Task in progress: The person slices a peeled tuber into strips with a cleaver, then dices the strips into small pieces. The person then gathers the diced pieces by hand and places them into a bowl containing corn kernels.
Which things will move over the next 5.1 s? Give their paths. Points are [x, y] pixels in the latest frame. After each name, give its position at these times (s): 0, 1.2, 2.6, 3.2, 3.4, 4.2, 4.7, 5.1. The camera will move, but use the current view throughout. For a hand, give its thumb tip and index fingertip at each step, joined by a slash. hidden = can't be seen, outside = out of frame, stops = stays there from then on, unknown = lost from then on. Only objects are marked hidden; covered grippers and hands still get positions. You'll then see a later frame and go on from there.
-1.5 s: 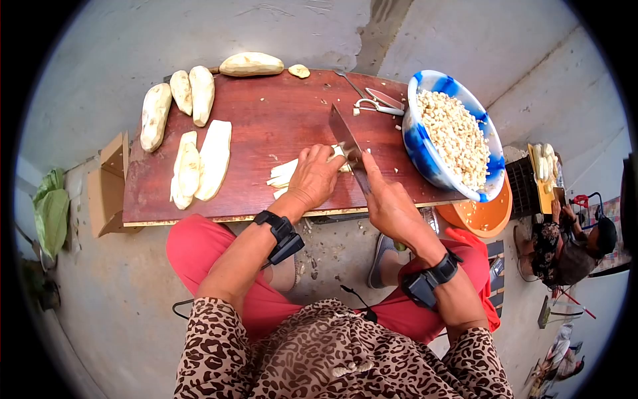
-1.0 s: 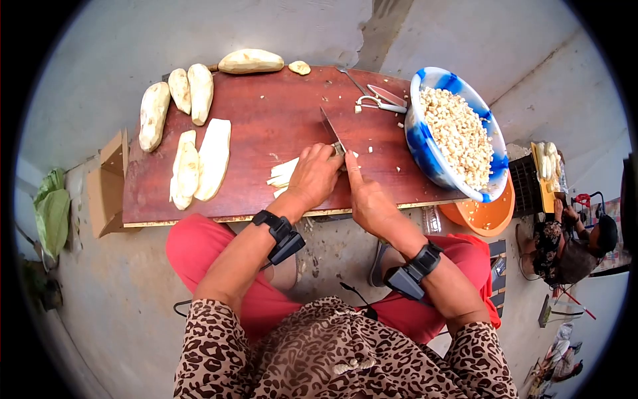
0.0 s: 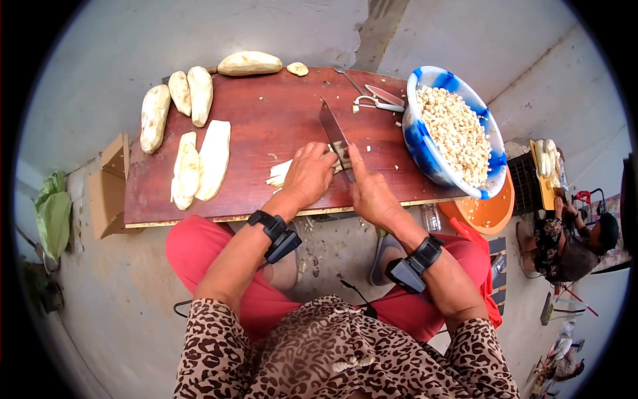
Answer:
cleaver with green handle: [339, 146] [340, 159] [336, 154] [328, 154] [332, 157] [329, 154] [315, 150] [323, 165]
bunch of tuber strips: [285, 172] [287, 171] [305, 171] stops
left hand: [329, 170]/[333, 159] [325, 170]/[330, 161] [320, 173]/[323, 159] [317, 173]/[319, 161] [316, 176]/[317, 162] [312, 176]/[315, 163] [311, 177]/[312, 166] [308, 179]/[308, 167]
right hand: [360, 187]/[358, 144] [366, 200]/[359, 158] [360, 196]/[356, 152] [349, 194]/[345, 150] [357, 198]/[352, 153] [354, 198]/[351, 154] [341, 202]/[335, 158] [350, 204]/[345, 158]

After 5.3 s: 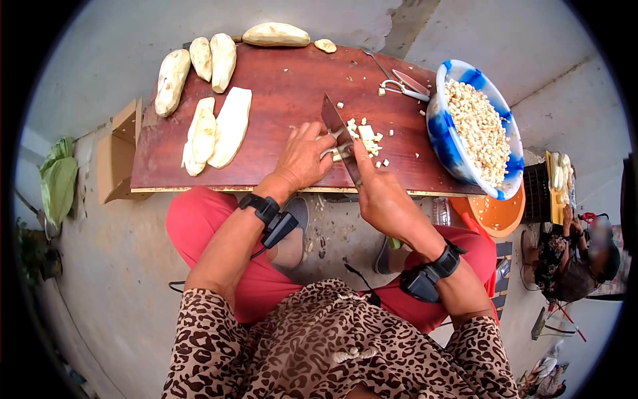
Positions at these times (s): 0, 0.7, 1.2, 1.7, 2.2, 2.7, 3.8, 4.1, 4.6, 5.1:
cleaver with green handle: [344, 144] [341, 142] [337, 138] [358, 129] [344, 140] [344, 138] [338, 135] [332, 134] [354, 130] [352, 134]
bunch of tuber strips: [329, 152] [326, 152] [327, 155] [332, 150] [328, 147] [326, 145] [326, 149] [325, 148] [341, 141] [339, 144]
left hand: [329, 154]/[331, 143] [326, 157]/[327, 143] [327, 163]/[328, 145] [335, 158]/[333, 140] [328, 158]/[327, 144] [329, 156]/[329, 142] [327, 158]/[325, 142] [326, 158]/[328, 144] [342, 148]/[346, 134] [341, 151]/[340, 138]
right hand: [366, 189]/[365, 142] [367, 188]/[364, 140] [358, 182]/[358, 138] [380, 175]/[377, 133] [366, 187]/[362, 144] [372, 188]/[366, 141] [365, 182]/[360, 137] [359, 182]/[352, 136] [373, 167]/[370, 124] [380, 180]/[372, 137]

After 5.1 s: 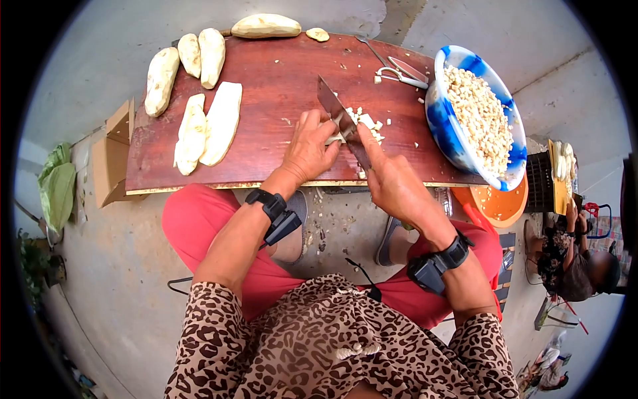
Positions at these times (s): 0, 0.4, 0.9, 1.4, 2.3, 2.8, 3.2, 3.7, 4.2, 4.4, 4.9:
cleaver with green handle: [345, 125] [339, 116] [343, 122] [343, 121] [341, 121] [331, 122] [339, 115] [325, 113] [337, 114] [325, 113] [324, 111]
bunch of tuber strips: [334, 136] [333, 135] [335, 138] [333, 135] [329, 139] [327, 141] [327, 141] [323, 142] stops
left hand: [336, 143]/[334, 129] [334, 144]/[335, 133] [332, 152]/[330, 137] [333, 150]/[329, 126] [326, 151]/[328, 128] [324, 149]/[325, 130] [327, 151]/[325, 130] [322, 150]/[322, 129] stops
right hand: [376, 173]/[367, 127] [360, 158]/[357, 117] [369, 170]/[363, 122] [368, 166]/[362, 121] [362, 165]/[362, 120] [359, 171]/[351, 126] [357, 159]/[356, 114] [351, 172]/[344, 124] [356, 161]/[355, 114] [353, 169]/[348, 123] [344, 162]/[344, 116]

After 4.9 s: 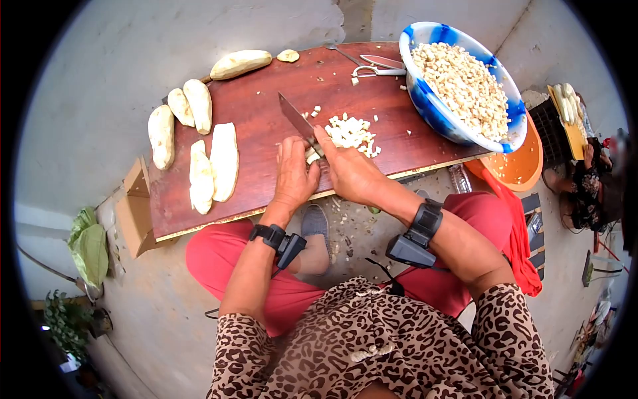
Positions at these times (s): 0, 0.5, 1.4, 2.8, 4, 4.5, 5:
cleaver with green handle: [305, 129] [301, 131] [314, 129] [301, 112] [323, 137] [309, 118] [395, 107]
left hand: [315, 161]/[308, 145] [311, 163]/[305, 150] [303, 162]/[301, 150] [321, 123]/[326, 113] [329, 148]/[337, 138] [326, 132]/[333, 124] [388, 172]/[392, 142]
right hand: [336, 169]/[324, 128] [339, 176]/[324, 134] [342, 165]/[331, 122] [338, 156]/[337, 137] [353, 120]/[351, 110] [344, 177]/[341, 140] [397, 145]/[403, 133]

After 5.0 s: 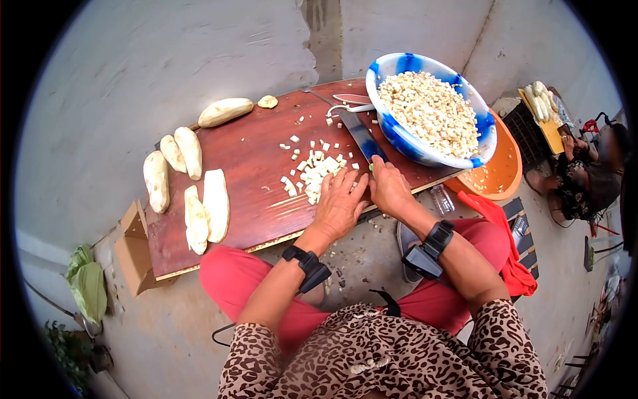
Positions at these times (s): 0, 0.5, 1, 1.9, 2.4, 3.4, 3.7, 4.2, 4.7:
cleaver with green handle: [366, 143] [348, 150] [365, 153] [374, 177] [345, 205] [460, 115] [463, 115] [468, 111] [419, 111]
pile of diced tuber: [319, 174] [312, 168] [317, 162] [325, 170] [328, 165] [458, 101] hidden hidden hidden
left hand: [365, 203]/[365, 176] [348, 192]/[347, 185] [342, 202]/[332, 171] [333, 190]/[303, 156] [335, 178]/[307, 156] [415, 86]/[396, 71] [431, 79]/[418, 61] [445, 99]/[442, 88] [347, 100]/[346, 94]
right hand: [371, 178]/[376, 166] [367, 182]/[362, 166] [384, 186]/[382, 162] [387, 207]/[385, 197] [353, 235]/[353, 222] [457, 158]/[468, 147] [461, 158]/[472, 145] [463, 151]/[474, 142] [426, 160]/[434, 146]

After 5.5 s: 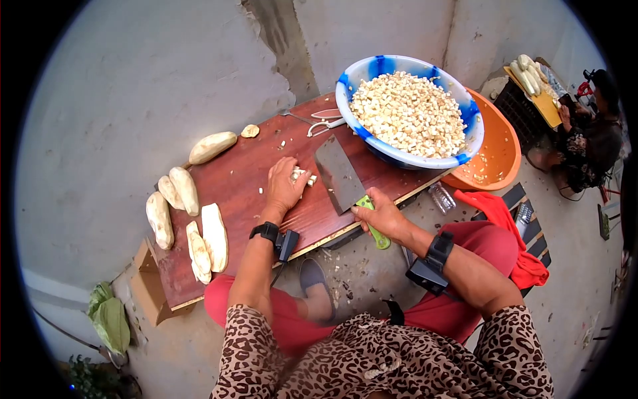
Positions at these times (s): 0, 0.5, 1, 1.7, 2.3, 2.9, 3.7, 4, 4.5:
cleaver with green handle: [344, 182] [333, 183] [313, 203] [426, 96] [356, 126] [301, 168] [315, 175] [315, 185] [326, 188]
flat peeled tuber slab: [214, 236] [214, 236] [214, 236] [214, 236] [214, 236] [216, 235] [239, 226] [252, 222] [269, 224]
left hand: [307, 173]/[294, 160] [279, 174]/[264, 167] [301, 172]/[286, 167] [390, 82]/[388, 79] [300, 163]/[299, 156] [229, 235]/[207, 216] [249, 221]/[231, 193] [260, 208]/[239, 185] [276, 230]/[252, 195]
right hand: [353, 209]/[357, 204] [343, 211]/[346, 205] [313, 231]/[322, 221] [422, 150]/[438, 139] [371, 175]/[378, 164] [321, 199]/[332, 189] [331, 199]/[343, 189] [329, 204]/[335, 195] [352, 199]/[357, 188]

